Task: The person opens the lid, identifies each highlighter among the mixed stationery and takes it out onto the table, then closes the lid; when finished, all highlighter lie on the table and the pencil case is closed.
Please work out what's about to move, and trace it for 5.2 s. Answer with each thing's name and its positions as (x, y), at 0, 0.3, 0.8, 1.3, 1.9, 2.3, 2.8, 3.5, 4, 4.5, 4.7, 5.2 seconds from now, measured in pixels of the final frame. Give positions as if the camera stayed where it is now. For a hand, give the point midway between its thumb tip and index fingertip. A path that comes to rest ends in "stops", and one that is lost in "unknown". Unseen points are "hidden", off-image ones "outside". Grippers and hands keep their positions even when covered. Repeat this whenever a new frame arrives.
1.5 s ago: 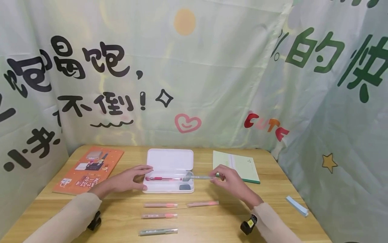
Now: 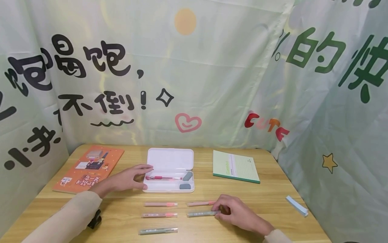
pink highlighter: hidden hidden hidden hidden hidden hidden hidden hidden hidden (166, 175) (173, 174) (199, 183)
right hand: (216, 216) (217, 216) (215, 209) (201, 185) (180, 181) (179, 181) (179, 181) (178, 182) (177, 181) (180, 177) (186, 175) (210, 185)

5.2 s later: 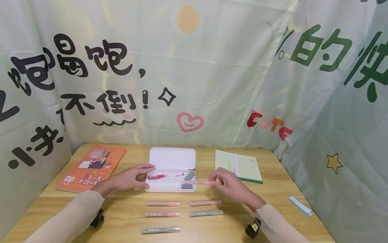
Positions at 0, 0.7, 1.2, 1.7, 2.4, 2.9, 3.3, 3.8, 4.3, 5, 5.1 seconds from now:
pink highlighter: (201, 182) (206, 217) (205, 226) stops
right hand: (212, 185) (223, 219) (223, 227) (223, 229) (223, 229) (224, 217) (218, 189) (202, 173) (195, 172) (194, 167) (193, 167)

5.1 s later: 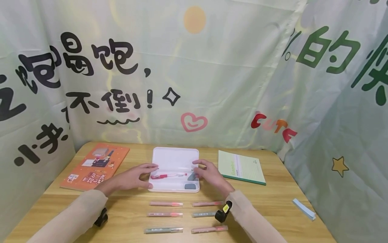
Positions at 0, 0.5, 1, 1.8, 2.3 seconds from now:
left hand: (158, 177) (154, 164) (152, 159) (157, 178) (157, 180)
right hand: (196, 167) (198, 166) (199, 161) (196, 180) (196, 182)

